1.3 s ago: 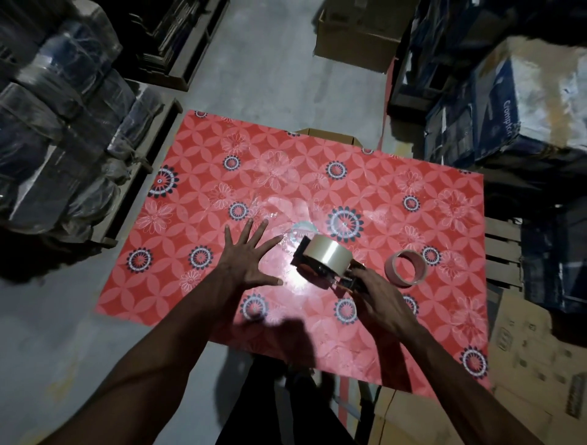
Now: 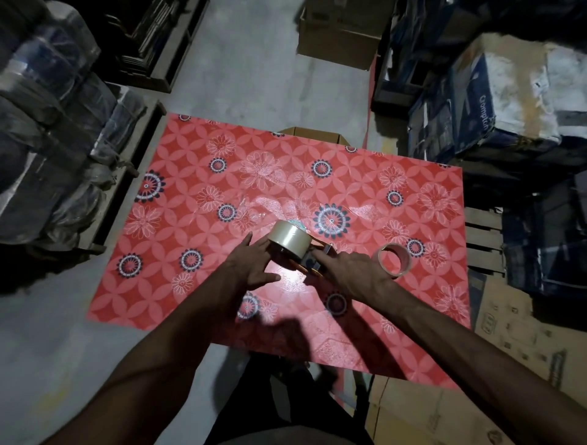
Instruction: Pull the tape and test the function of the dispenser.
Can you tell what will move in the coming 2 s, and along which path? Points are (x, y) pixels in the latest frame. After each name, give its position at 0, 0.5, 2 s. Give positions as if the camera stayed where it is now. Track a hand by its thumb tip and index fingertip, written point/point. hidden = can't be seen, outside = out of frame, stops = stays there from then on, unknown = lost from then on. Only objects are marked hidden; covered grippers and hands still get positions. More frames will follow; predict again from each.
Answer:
yellow tape dispenser with tape roll: (298, 248) (307, 254) (352, 243)
left hand: (280, 277)/(284, 240) (270, 294)/(281, 233) (274, 262)/(275, 246)
right hand: (328, 267)/(317, 248) (334, 273)/(327, 256) (335, 271)/(352, 259)

